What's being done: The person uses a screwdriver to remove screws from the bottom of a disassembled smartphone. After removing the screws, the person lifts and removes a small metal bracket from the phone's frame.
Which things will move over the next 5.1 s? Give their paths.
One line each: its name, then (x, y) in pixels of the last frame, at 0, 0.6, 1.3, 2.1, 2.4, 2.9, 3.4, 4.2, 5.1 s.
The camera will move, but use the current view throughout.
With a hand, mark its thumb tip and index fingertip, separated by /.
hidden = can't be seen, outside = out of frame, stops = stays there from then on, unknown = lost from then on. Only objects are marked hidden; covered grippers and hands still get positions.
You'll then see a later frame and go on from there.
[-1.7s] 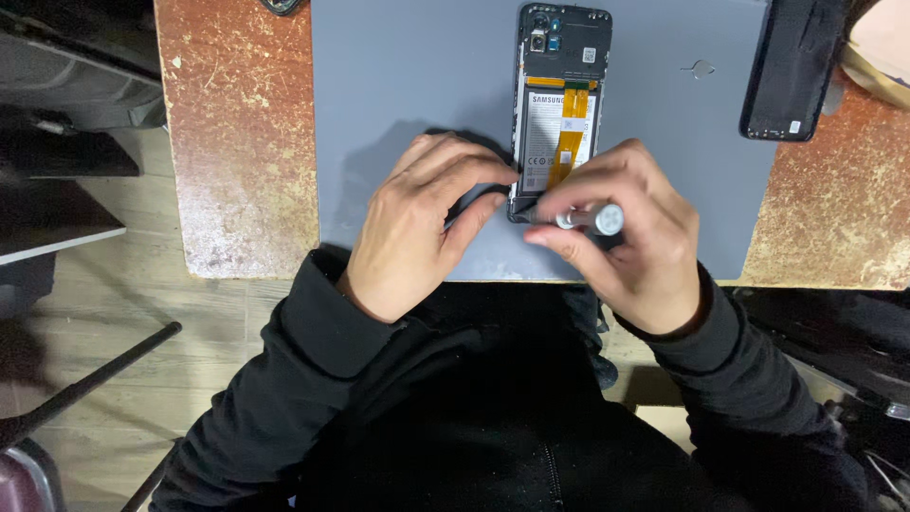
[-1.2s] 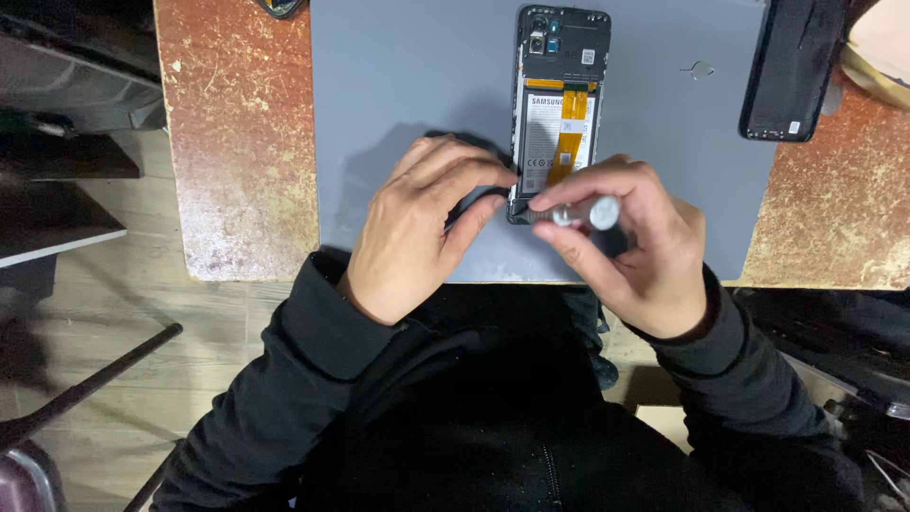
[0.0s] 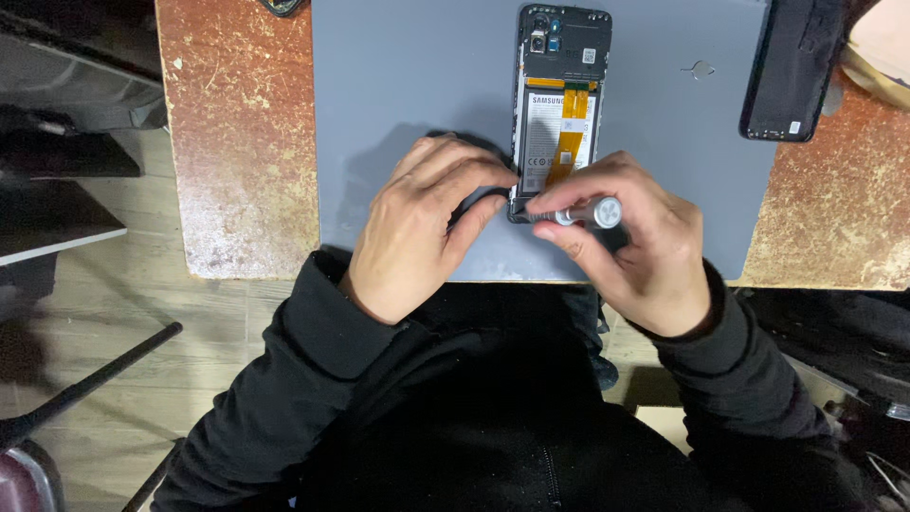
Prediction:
right hand: (535, 232)/(549, 202) (534, 235)/(538, 216) (545, 224)/(537, 218) (533, 233)/(548, 200) (525, 249)/(532, 223) (553, 227)/(537, 222) (544, 230)/(538, 223) (548, 221)/(547, 203) (542, 224)/(537, 209)

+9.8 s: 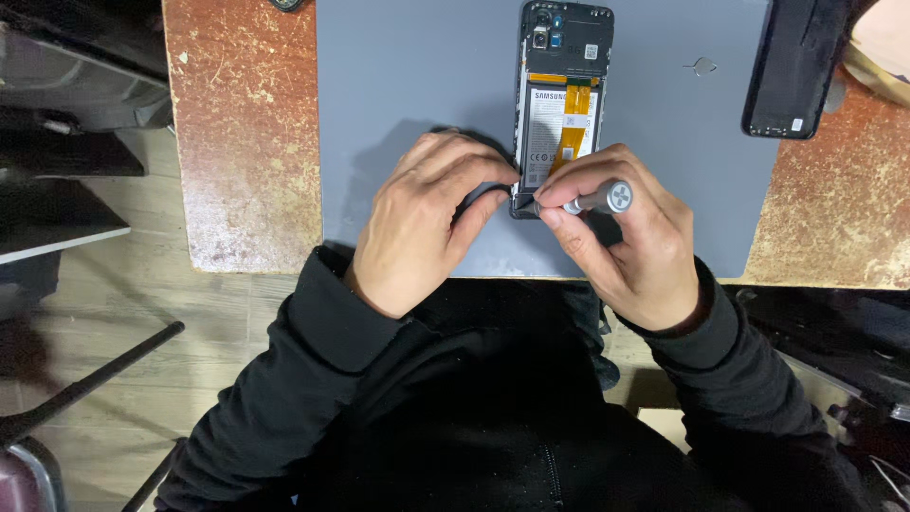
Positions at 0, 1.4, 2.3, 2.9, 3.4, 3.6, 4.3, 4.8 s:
left hand: (506, 188)/(512, 181) (506, 190)/(511, 182) (530, 207)/(551, 193) (535, 219)/(541, 193) (538, 212)/(559, 195) (537, 217)/(550, 195) (519, 185)/(552, 171) (525, 196)/(542, 169)
right hand: (548, 207)/(551, 194) (541, 214)/(537, 199) (543, 212)/(540, 198) (526, 229)/(548, 184) (541, 214)/(554, 189) (523, 236)/(546, 176) (547, 229)/(543, 223) (546, 221)/(542, 205)

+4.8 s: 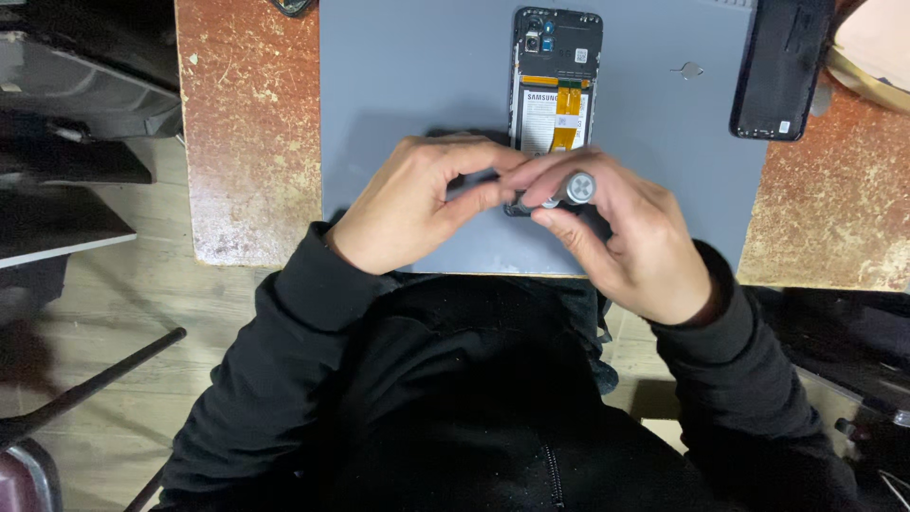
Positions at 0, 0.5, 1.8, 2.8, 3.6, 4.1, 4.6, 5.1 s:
left hand: (517, 192)/(534, 167) (524, 212)/(535, 198) (526, 211)/(525, 194) (515, 213)/(513, 196) (517, 215)/(515, 186) stops
right hand: (536, 214)/(533, 200) (537, 212)/(533, 194) (542, 208)/(528, 188) (548, 206)/(539, 204) (522, 233)/(531, 199) (520, 240)/(527, 206) (523, 234)/(529, 205) (525, 233)/(530, 210)

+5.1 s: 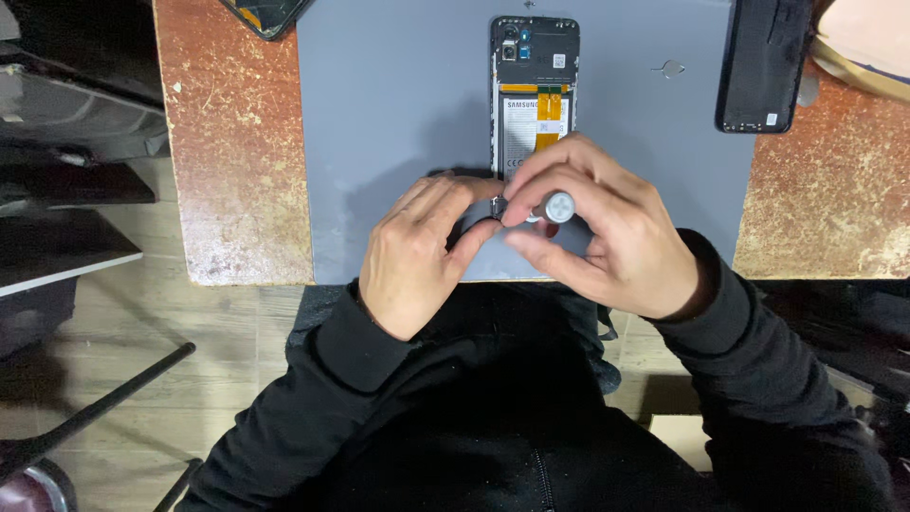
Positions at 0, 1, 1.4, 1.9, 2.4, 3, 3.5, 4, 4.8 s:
silver precision screwdriver: (543, 212) (543, 198) (542, 200) (546, 192) (565, 192) (548, 269) (545, 274) (552, 270) (541, 279)
right hand: (507, 239)/(512, 216) (511, 211)/(514, 189) (508, 217)/(509, 192) (515, 209)/(508, 191) (530, 206)/(535, 188) (524, 258)/(539, 251) (523, 256)/(534, 263) (524, 247)/(536, 250) (521, 259)/(537, 267)

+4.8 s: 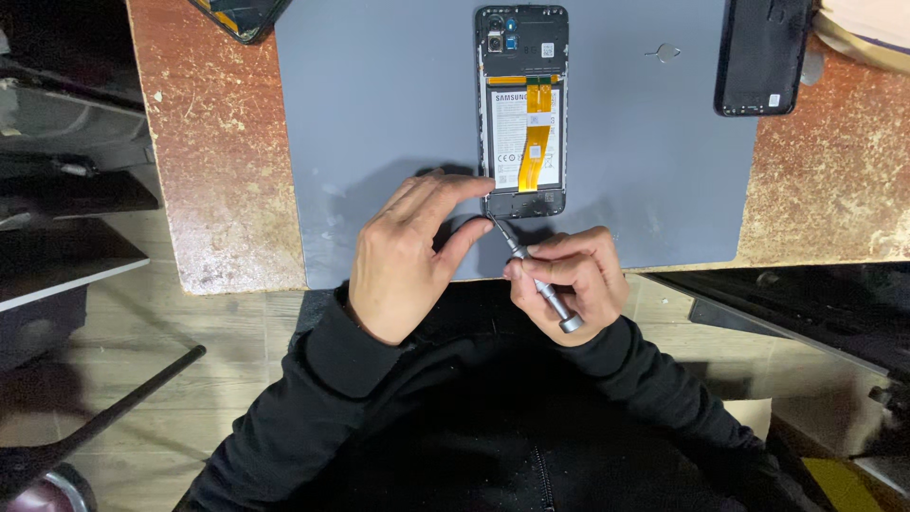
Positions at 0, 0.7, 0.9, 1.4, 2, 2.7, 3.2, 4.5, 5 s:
silver precision screwdriver: (535, 279) (582, 277) (591, 275) (591, 276) (597, 273) (592, 277) (613, 268) (586, 277) (610, 274)
small dark phone bracket: (525, 203) (525, 203) (525, 203) (525, 203) (525, 203) (525, 203) (525, 203) (528, 212) (451, 166)
left hand: (490, 219)/(488, 185) (503, 214)/(503, 189) (505, 210)/(509, 192) (513, 208)/(514, 194) (520, 208)/(525, 187) (535, 212)/(542, 186) (541, 209)/(549, 186) (552, 217)/(549, 191) (480, 183)/(475, 147)
right hand: (513, 259)/(530, 266) (560, 259)/(576, 264) (569, 255)/(586, 265) (573, 257)/(583, 263) (575, 255)/(586, 259) (571, 257)/(583, 259) (588, 248)/(603, 253) (559, 267)/(579, 265) (579, 256)/(602, 260)

